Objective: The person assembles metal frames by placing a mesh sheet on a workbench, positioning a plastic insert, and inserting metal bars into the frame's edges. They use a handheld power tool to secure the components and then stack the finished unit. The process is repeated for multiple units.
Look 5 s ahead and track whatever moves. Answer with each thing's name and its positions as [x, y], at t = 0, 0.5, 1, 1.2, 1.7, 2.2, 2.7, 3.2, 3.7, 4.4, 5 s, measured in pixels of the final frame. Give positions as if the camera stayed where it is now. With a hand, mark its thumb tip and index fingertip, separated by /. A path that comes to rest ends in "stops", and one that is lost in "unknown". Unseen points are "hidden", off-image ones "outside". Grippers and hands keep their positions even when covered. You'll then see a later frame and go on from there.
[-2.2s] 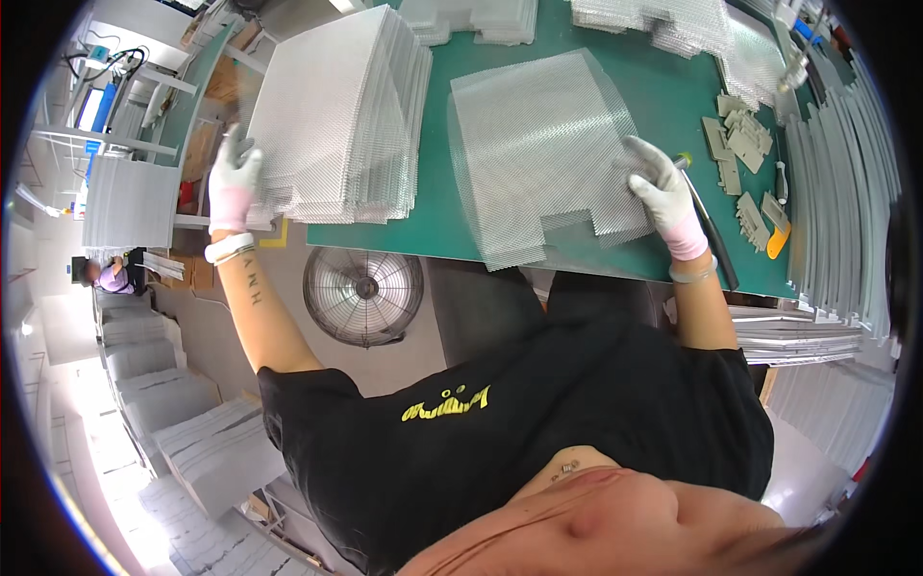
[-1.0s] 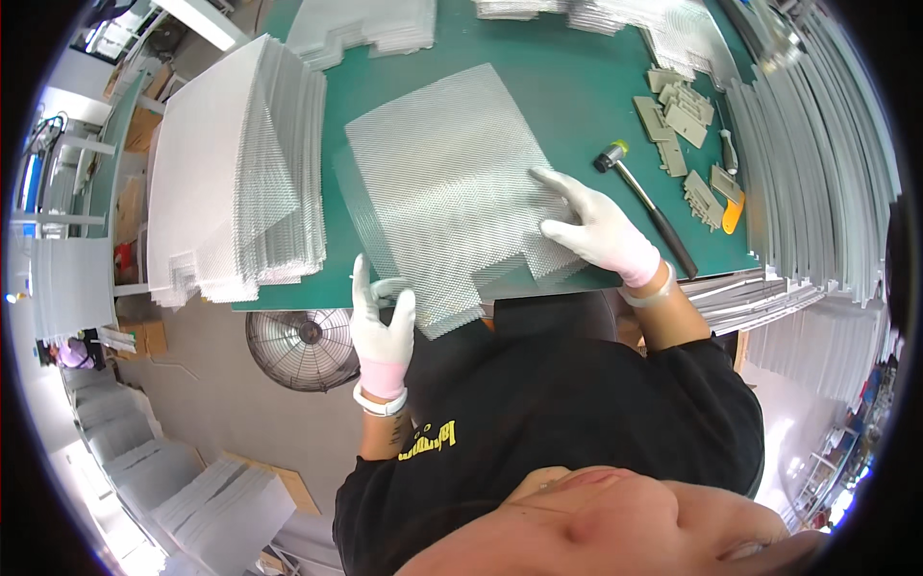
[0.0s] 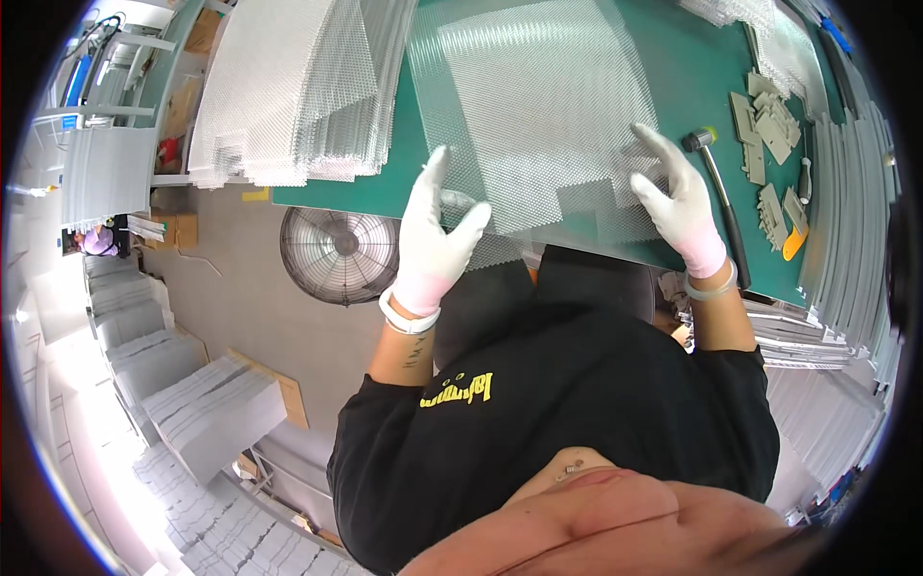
layered stack of notched mesh sheets: [542, 104] [542, 104] [553, 96] [554, 96] [555, 100] [566, 99] [555, 98] [553, 105] [555, 108] [560, 109] [555, 120]
notched metal mesh sheet: [537, 115] [544, 106] [548, 100] [548, 99] [548, 102] [562, 100] [557, 96] [558, 101] [557, 105] [560, 106] [549, 141]
left hand: [491, 209]/[444, 151] [520, 183]/[474, 129] [522, 178]/[477, 128] [521, 178]/[479, 128] [514, 176]/[484, 121] [503, 167]/[502, 123] [522, 174]/[523, 160] [556, 214]/[530, 175] [535, 216]/[516, 167] [523, 180]/[524, 149] [512, 163]/[474, 97]
right hand: [636, 181]/[634, 129] [641, 147]/[642, 102] [640, 146]/[643, 103] [639, 144]/[641, 102] [637, 146]/[638, 112] outside unknown

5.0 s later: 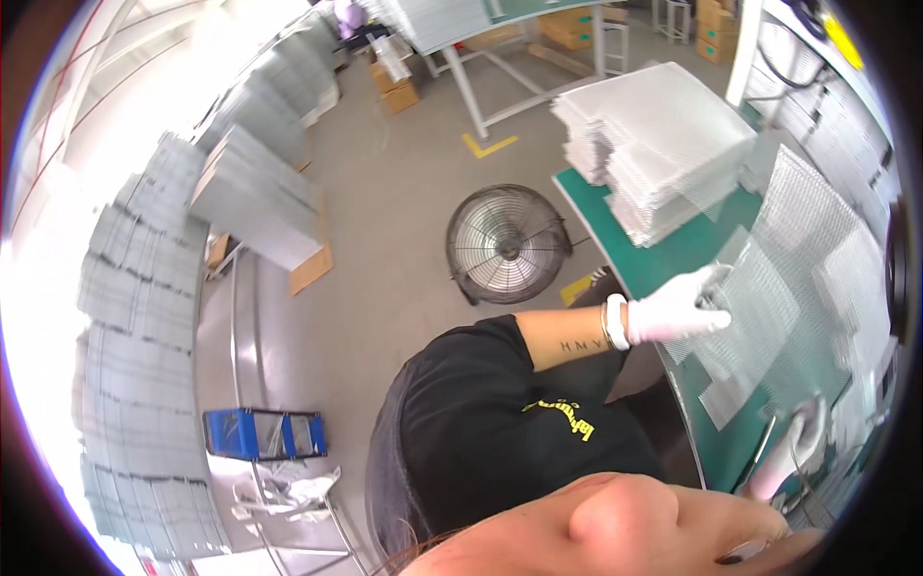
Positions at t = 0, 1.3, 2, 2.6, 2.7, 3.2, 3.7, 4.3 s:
notched metal mesh sheet: [800, 281] [757, 316] [751, 318] [748, 318] [748, 318] [748, 318] hidden hidden
notched metal mesh sheet: hidden [667, 136] [667, 136] [674, 133] [672, 119] [727, 163] [739, 329] [740, 321]
left hand: [721, 319]/[728, 274] [685, 321]/[695, 271] [680, 322]/[689, 273] [695, 313]/[710, 273] [683, 299]/[695, 265] [667, 248]/[685, 274] [683, 327]/[691, 274] [677, 324]/[682, 279]
right hand: [803, 419]/[819, 398] [733, 403]/[757, 388] [726, 402]/[750, 389] [729, 156]/[740, 133] [738, 151]/[749, 118] [804, 229]/[812, 205] [747, 411]/[769, 394] [735, 393]/[754, 380]

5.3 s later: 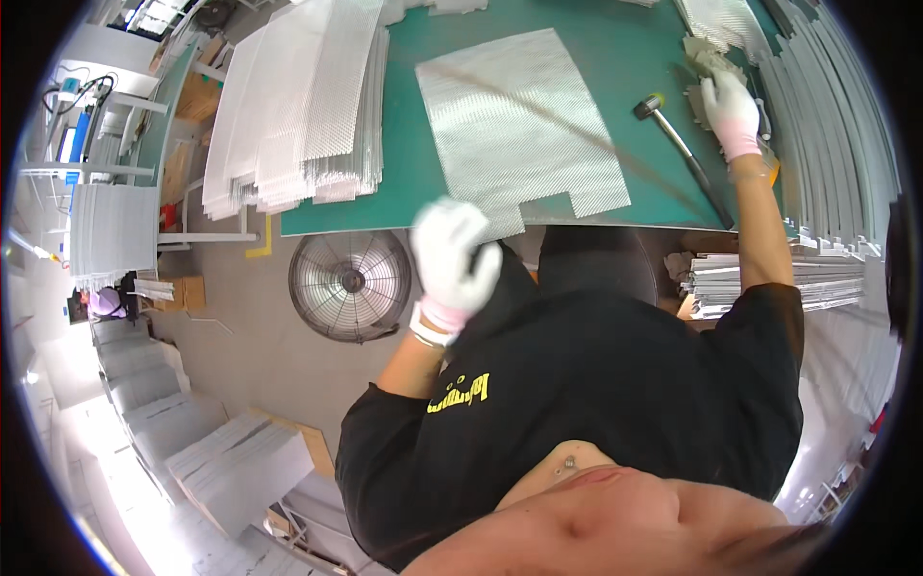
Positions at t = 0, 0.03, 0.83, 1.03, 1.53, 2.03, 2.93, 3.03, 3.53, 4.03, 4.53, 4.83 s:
layered stack of notched mesh sheets: [519, 127] [519, 127] [516, 150] [516, 146] [501, 126] [504, 116] stops
notched metal mesh sheet: [519, 127] [519, 127] [516, 150] [515, 147] [501, 125] [508, 113] [508, 113] [508, 113] hidden hidden hidden hidden
coarse notched metal mesh sheet: hidden hidden hidden hidden hidden outside outside [579, 15] [514, 77] [493, 99] [500, 114] [502, 113]
grey-beige plastic insert: [718, 69] [714, 71] [550, 252] [563, 276] [648, 145] stops
left hand: [503, 246]/[494, 215] [513, 267]/[507, 240] [511, 245]/[526, 246] [508, 244]/[521, 249] [485, 224]/[497, 233] [472, 260]/[483, 261] [543, 236]/[547, 193] [564, 167]/[548, 124] [500, 191]/[437, 144] [483, 179]/[440, 138] stops
right hand: [704, 83]/[708, 77] [702, 84]/[706, 76] [562, 248]/[555, 251] [577, 270]/[574, 266] [678, 64]/[692, 58] [693, 8]/[711, 12] [675, 65]/[731, 30] [621, 146]/[679, 94] [633, 166]/[679, 96] [582, 155]/[599, 109] [580, 157]/[590, 126] [589, 157]/[597, 133]

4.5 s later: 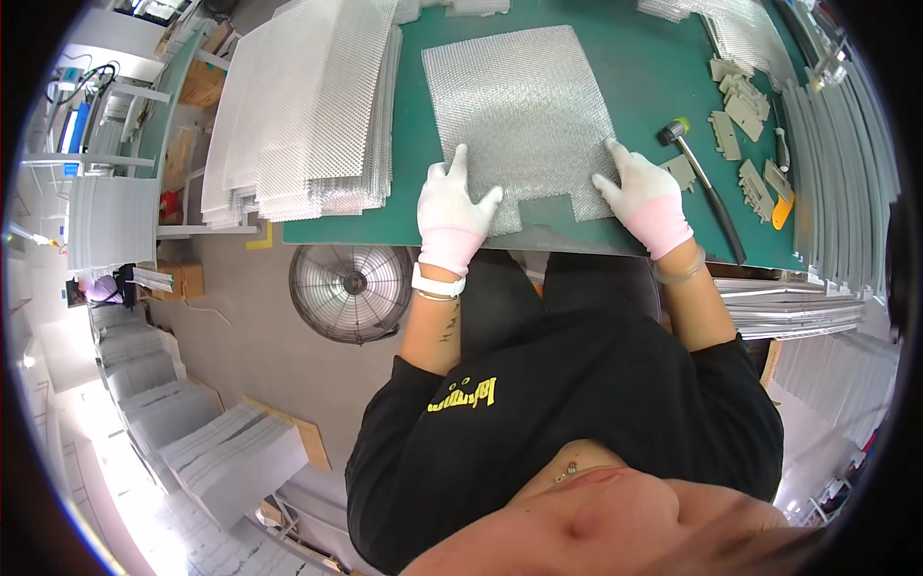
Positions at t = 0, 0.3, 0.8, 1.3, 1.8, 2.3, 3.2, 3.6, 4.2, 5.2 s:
layered stack of notched mesh sheets: [522, 124] [524, 123] [537, 146] [537, 159] [537, 161] [534, 170] [538, 172] [570, 199] [589, 188] [588, 156]
grey-beige plastic insert: [678, 173] [678, 173] [678, 173] [657, 180] [563, 282] [559, 274] [563, 269] [618, 275] [600, 263] [594, 227]
left hand: [498, 192]/[459, 148] [498, 191]/[460, 145] [504, 214]/[480, 161] [523, 289]/[533, 282] [521, 255]/[534, 258] [532, 265]/[544, 265] [564, 238]/[573, 193] [610, 252]/[620, 200] [594, 234]/[611, 193] [432, 294]/[482, 281]
right hand: [601, 177]/[614, 144] [610, 178]/[621, 152] [666, 204]/[685, 179] [650, 168]/[687, 133] [571, 278]/[565, 265] [563, 269]/[561, 274] [583, 254]/[560, 261] [628, 254]/[612, 253] [586, 290]/[575, 279] [681, 311]/[664, 298]

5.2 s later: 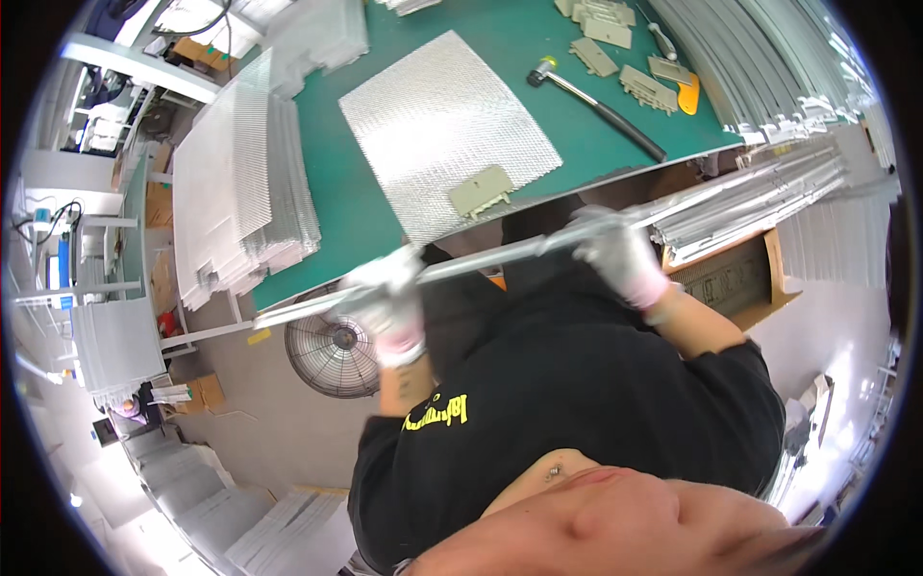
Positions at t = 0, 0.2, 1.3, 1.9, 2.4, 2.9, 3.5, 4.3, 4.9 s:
layered stack of notched mesh sheets: [447, 135] [447, 135] [402, 148] [398, 135] [416, 126] [416, 130] [303, 176] outside outside
grey-beige plastic insert: [480, 190] [480, 190] [412, 196] [415, 163] [446, 151] [456, 156] [440, 234] [429, 37] [459, 124]
bendable metal frame bar: [498, 256] [492, 332] [545, 221] [544, 209] [592, 200] [600, 236] [607, 290] [533, 206] [530, 160]
left hand: [358, 301]/[396, 276] [282, 348]/[340, 324] [469, 174]/[482, 162] [483, 129]/[480, 116] [473, 199]/[468, 176] [381, 213]/[373, 188] [344, 329]/[323, 297] [269, 137]/[222, 117] [380, 158]/[362, 141]
right hand: [619, 233]/[597, 230] [774, 194]/[752, 177] [538, 215]/[528, 174] [544, 216]/[533, 176] [498, 108]/[501, 110] [524, 118]/[528, 118] [548, 166]/[526, 130] outside [539, 89]/[533, 69]

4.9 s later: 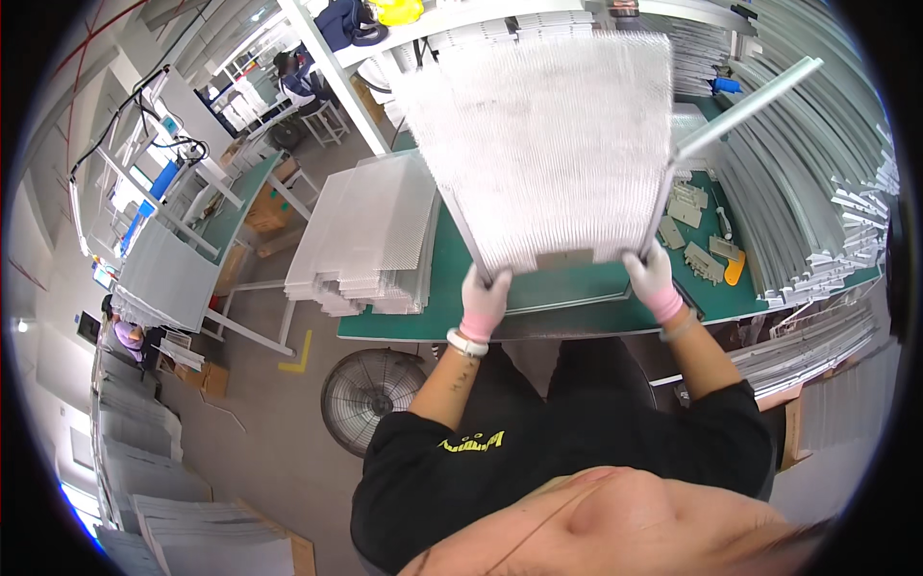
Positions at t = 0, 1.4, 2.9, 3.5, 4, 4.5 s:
layered stack of notched mesh sheets: [551, 151] [557, 196] [555, 200] [553, 215] [590, 348] [585, 343]
grey-beige plastic insert: [564, 259] [567, 277] [556, 267] [547, 254] [553, 275] [560, 269]
bendable metal frame bar: [606, 298] [584, 294] [562, 273] [550, 255] [555, 265] [564, 258]
left hand: [504, 263]/[495, 246] [485, 233]/[483, 244] [480, 208]/[468, 217] [461, 214]/[460, 203] [481, 386]/[538, 369] [536, 315]/[549, 309]
right hand: [624, 248]/[624, 233] [662, 189]/[662, 181] [642, 185]/[642, 178] [649, 182]/[650, 185] [700, 340]/[695, 332] [695, 341]/[689, 329]

